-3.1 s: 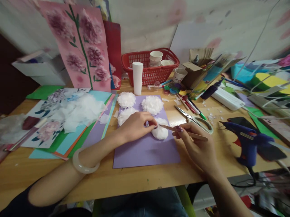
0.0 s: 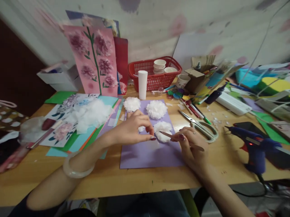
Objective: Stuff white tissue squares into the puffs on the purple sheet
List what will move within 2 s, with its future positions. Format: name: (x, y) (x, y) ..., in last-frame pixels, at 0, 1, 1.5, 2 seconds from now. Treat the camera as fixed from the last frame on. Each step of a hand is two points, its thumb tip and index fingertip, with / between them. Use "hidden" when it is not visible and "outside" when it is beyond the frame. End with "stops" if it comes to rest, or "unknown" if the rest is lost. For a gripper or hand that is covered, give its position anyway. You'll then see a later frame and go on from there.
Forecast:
pointed wooden stick: (182, 142) (181, 142) (177, 146) (183, 159)
white tissue square: (153, 143) (158, 131) hidden hidden
left hand: (154, 137)/(151, 138) (153, 129)/(155, 130) (144, 147)/(149, 149) (144, 148)/(150, 146)
right hand: (178, 135)/(173, 140) (177, 136)/(173, 142) (173, 140)/(170, 145) (179, 155)/(176, 160)

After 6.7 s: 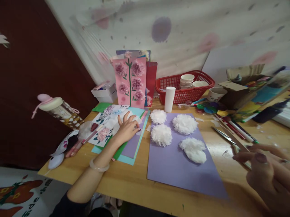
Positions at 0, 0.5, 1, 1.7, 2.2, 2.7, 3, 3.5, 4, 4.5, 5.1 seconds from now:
pointed wooden stick: hidden (245, 147) (240, 169) (205, 148) (209, 156) (200, 153) (196, 149) (202, 153) (206, 159) (204, 159) (205, 172)
white tissue square: (139, 131) (139, 131) (161, 143) (185, 156) (187, 151) hidden hidden hidden hidden hidden hidden
left hand: (138, 129)/(138, 130) (137, 128)/(137, 129) (161, 143)/(162, 141) (182, 149)/(185, 145) (182, 144)/(183, 141) (168, 165)/(180, 164) (167, 164)/(179, 162) (167, 163)/(178, 161) (166, 163)/(179, 160) (171, 163)/(180, 158) (173, 162)/(188, 153)

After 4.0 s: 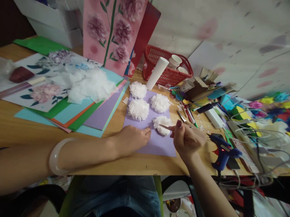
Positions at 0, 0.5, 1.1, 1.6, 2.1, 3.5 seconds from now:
pointed wooden stick: (178, 132) (175, 132) (172, 142) (176, 146) (193, 141) (193, 170)
left hand: (139, 134)/(149, 132) (143, 135)/(151, 131) (145, 134)/(159, 127) (146, 132)/(158, 126) (144, 133)/(156, 125) (180, 163)/(167, 164)
right hand: (176, 123)/(170, 134) (167, 124)/(172, 139) (166, 134)/(167, 146) (169, 138)/(166, 136) (198, 132)/(180, 133) (230, 170)/(196, 170)

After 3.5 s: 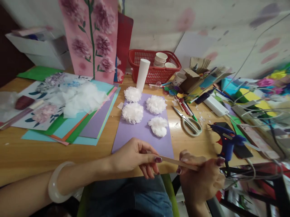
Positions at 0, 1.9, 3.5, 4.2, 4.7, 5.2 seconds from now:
pointed wooden stick: (182, 164) hidden (188, 178) (173, 174) (178, 174) (170, 168)
left hand: (167, 159)/(159, 162) (180, 155)/(180, 143) (135, 136)/(138, 156) (152, 152)/(162, 152) (147, 150)/(154, 154) (131, 140)/(137, 154)

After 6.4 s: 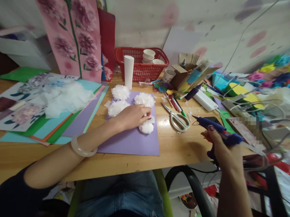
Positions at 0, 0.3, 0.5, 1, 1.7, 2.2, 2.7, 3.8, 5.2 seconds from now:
blue hot glue gun: (219, 131) (182, 133) (173, 131) (171, 132) (176, 132) (175, 133) (173, 134) (176, 136) (180, 141)
right hand: (207, 127)/(203, 134) (175, 132)/(175, 143) (164, 130)/(169, 142) (162, 131)/(167, 141) (166, 131)/(170, 142) (164, 132)/(166, 142) (162, 133)/(164, 143) (164, 134)/(169, 146) (167, 137)/(164, 145)

